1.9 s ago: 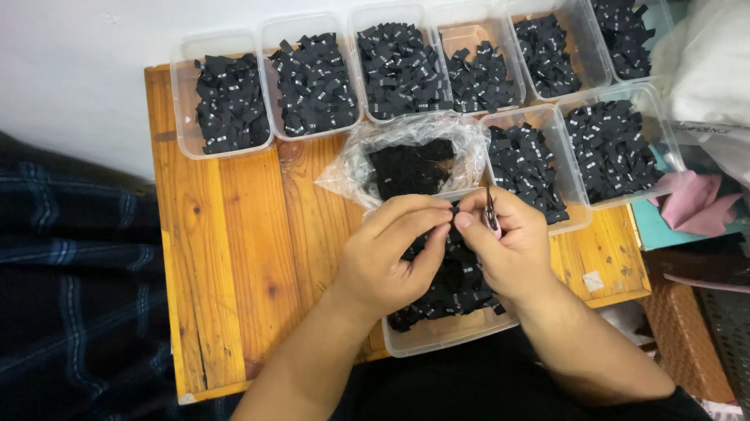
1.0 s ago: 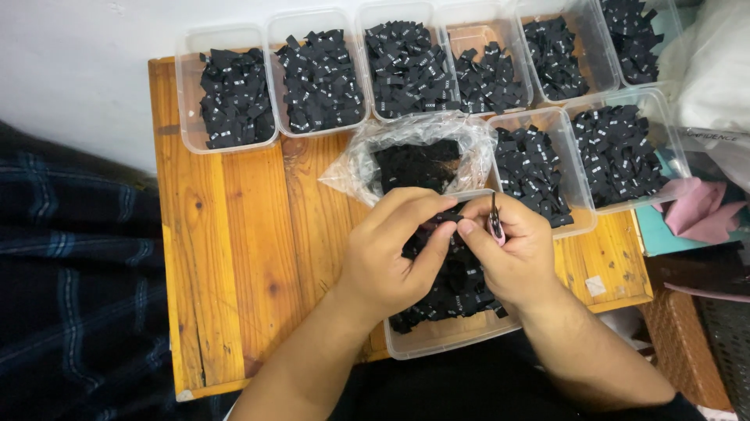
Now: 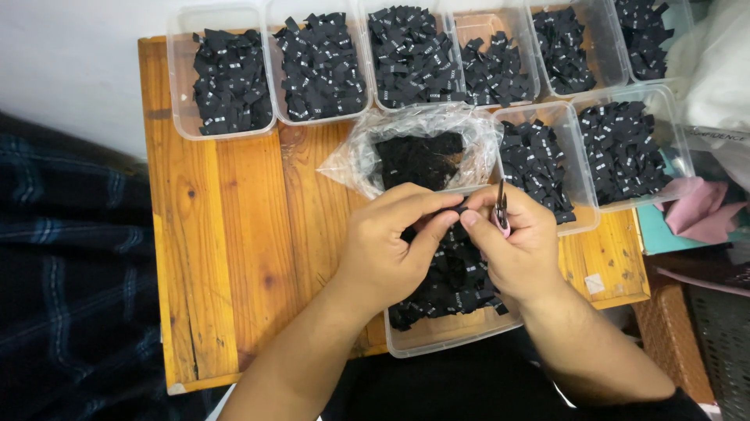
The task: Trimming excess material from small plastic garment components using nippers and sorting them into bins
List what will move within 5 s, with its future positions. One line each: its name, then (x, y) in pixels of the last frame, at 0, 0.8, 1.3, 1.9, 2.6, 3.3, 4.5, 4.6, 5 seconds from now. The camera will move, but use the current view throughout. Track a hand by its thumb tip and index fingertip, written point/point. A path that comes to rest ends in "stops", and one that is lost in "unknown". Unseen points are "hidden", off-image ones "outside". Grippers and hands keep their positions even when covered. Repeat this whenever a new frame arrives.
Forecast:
pink-handled thread nippers: (502, 215) (456, 216) (455, 217) (456, 217) (454, 217) (460, 206) (485, 218) (495, 210) (506, 214)
small black garment label: (459, 208) (435, 197) (440, 202) (443, 202) (441, 203) (444, 195) (446, 191) (455, 190) (466, 192)
left hand: (453, 209)/(464, 197) (423, 196)/(429, 194) (437, 202)/(439, 207) (440, 203)/(438, 206) (435, 202)/(436, 208) (435, 196)/(437, 194) (420, 205)/(446, 175) (427, 213)/(455, 179) (440, 215)/(467, 186)
right hand: (467, 211)/(468, 209) (460, 218)/(442, 234) (461, 217)/(443, 235) (460, 215)/(445, 237) (458, 210)/(445, 233) (467, 208)/(446, 231) (465, 212)/(469, 161) (468, 209)/(471, 167) (472, 205)/(470, 200)

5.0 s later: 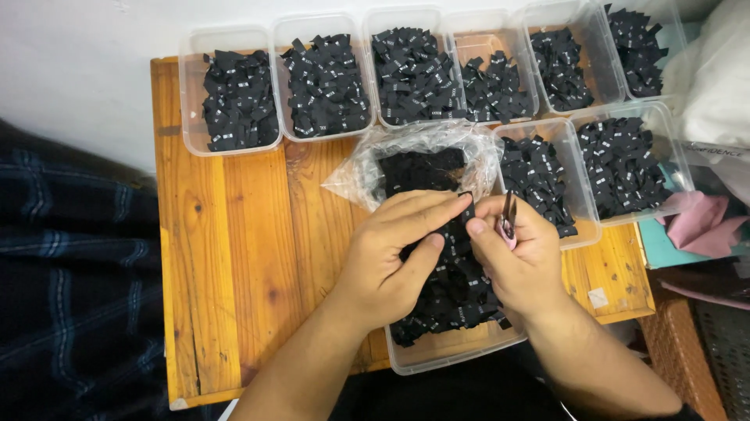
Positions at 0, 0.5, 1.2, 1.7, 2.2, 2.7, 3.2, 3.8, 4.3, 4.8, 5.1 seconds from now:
pink-handled thread nippers: (507, 228) (492, 233) (461, 221) (455, 224) (457, 225) (458, 225) (453, 227) (454, 227) (454, 227) stops
small black garment label: (468, 207) (452, 226) (439, 210) (439, 209) (443, 214) (445, 214) (438, 212) (437, 211) (439, 212) stops
left hand: (441, 230)/(468, 201) (446, 224)/(453, 220) (430, 209)/(436, 206) (430, 208)/(435, 204) (436, 210)/(437, 210) (437, 212)/(441, 214) (430, 209)/(436, 209) (431, 208)/(436, 208) (433, 211)/(439, 209) (435, 213)/(438, 211) (436, 215)/(440, 215)
right hand: (474, 220)/(472, 215) (458, 229)/(459, 229) (469, 224)/(441, 228) (459, 225)/(437, 230) (459, 221)/(438, 232) (460, 220)/(439, 233) (456, 224)/(437, 237) (456, 223)/(434, 233) (461, 225)/(435, 237) (467, 224)/(441, 236) (467, 227)/(439, 237)

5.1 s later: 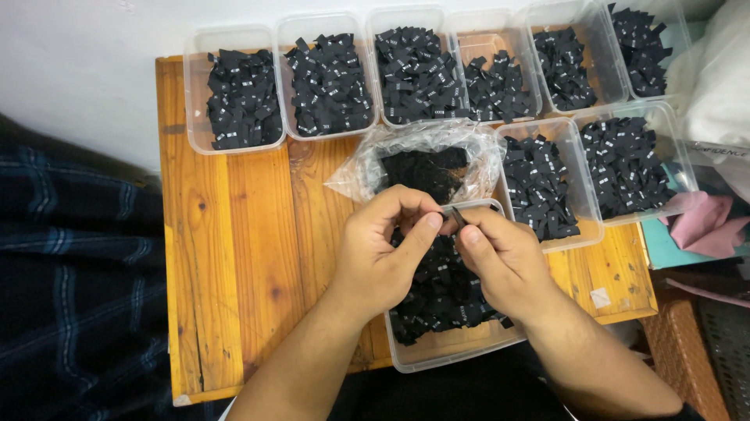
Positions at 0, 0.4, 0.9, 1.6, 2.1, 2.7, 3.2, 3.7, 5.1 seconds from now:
pink-handled thread nippers: (463, 225) (458, 228) (459, 228) (501, 233) (575, 205) (595, 224) (615, 280) (602, 289) (612, 270)
small black garment label: (445, 214) (447, 218) (450, 220) (460, 220) (515, 209) hidden hidden hidden hidden
left hand: (440, 214)/(443, 214) (443, 216)/(443, 219) (446, 218)/(446, 221) (461, 232)/(467, 210) (411, 205)/(421, 198) (273, 158)/(283, 203) (312, 176)/(320, 172) (330, 202)/(350, 205) (456, 269)/(453, 256)
right hand: (470, 227)/(442, 236) (462, 225)/(440, 236) (461, 222)/(443, 239) (464, 223)/(464, 222) (538, 199)/(533, 200) (571, 210)/(556, 194) (578, 271)/(581, 246) (575, 285)/(582, 271) (584, 274)/(583, 250)

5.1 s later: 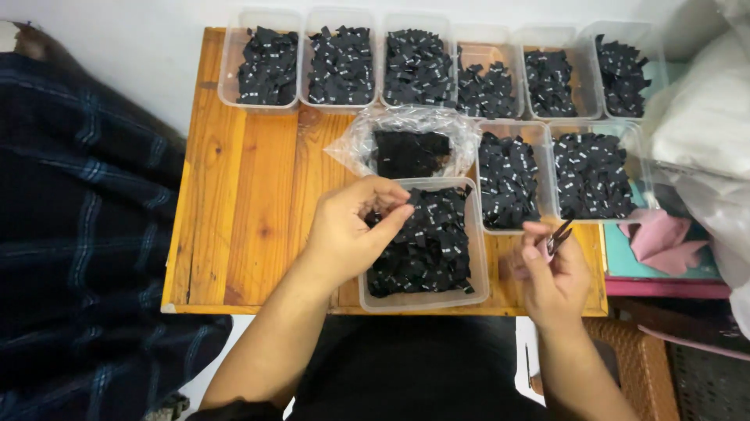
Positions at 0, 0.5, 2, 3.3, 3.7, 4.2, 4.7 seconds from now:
pink-handled thread nippers: (551, 244) (479, 146) (477, 165) (653, 87) (659, 95) (519, 173) (397, 220)
small black garment label: (411, 200) (433, 155) (438, 161) (606, 87) hidden hidden hidden
left hand: (409, 208)/(407, 196) (425, 153)/(434, 147) (434, 166)/(441, 164) (338, 133)/(337, 123) (309, 110)/(307, 110) (283, 107)/(312, 112) (280, 104)/(310, 109)
right hand: (528, 247)/(529, 225) (445, 149)/(440, 137) (443, 163)/(438, 164) (617, 81)/(616, 98) (638, 94)/(643, 107) (488, 168)/(478, 163) (384, 227)/(378, 221)

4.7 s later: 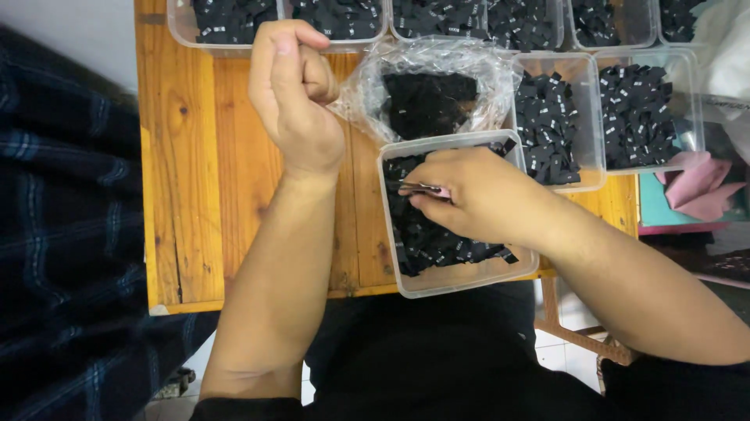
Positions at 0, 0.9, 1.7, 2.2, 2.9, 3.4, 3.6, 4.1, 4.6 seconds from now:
pink-handled thread nippers: (431, 191) (510, 151) (658, 43) outside (576, 48) (467, 176) (476, 175) (503, 169) (532, 149)
small black garment label: hidden (466, 173) (597, 60) (610, 25) hidden hidden hidden hidden hidden
small black garment label: hidden hidden hidden hidden hidden hidden hidden (463, 187) (485, 168)
left hand: (282, 42)/(323, 49) (338, 40)/(353, 58) (348, 40)/(357, 50) (351, 43)/(357, 60) (343, 40)/(348, 58) (341, 41)/(348, 64) stops
right hand: (415, 201)/(406, 193) (470, 172)/(467, 162) (604, 58)/(604, 51) (624, 12)/(629, 15) (535, 53)/(525, 53) (456, 192)/(455, 170) (452, 197)/(460, 169) (465, 185)/(468, 190) (488, 169)/(486, 163)

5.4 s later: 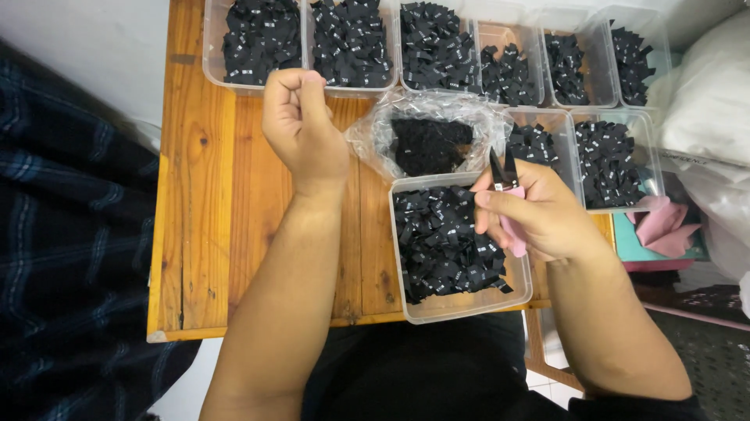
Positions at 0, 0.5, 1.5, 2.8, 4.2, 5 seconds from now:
pink-handled thread nippers: (509, 194) (505, 159) (555, 143) (463, 213) (489, 193) (433, 41)
small black garment label: (472, 196) (462, 163) hidden hidden hidden hidden
left hand: (310, 77)/(318, 95) (313, 77)/(323, 93) (335, 77)/(346, 99) (380, 93)/(378, 122) (367, 88)/(370, 114) (311, 69)/(324, 95)
right hand: (477, 197)/(480, 198) (469, 157)/(474, 181) (518, 138)/(505, 130) (456, 223)/(452, 207) (455, 207)/(443, 191) (416, 57)/(402, 35)

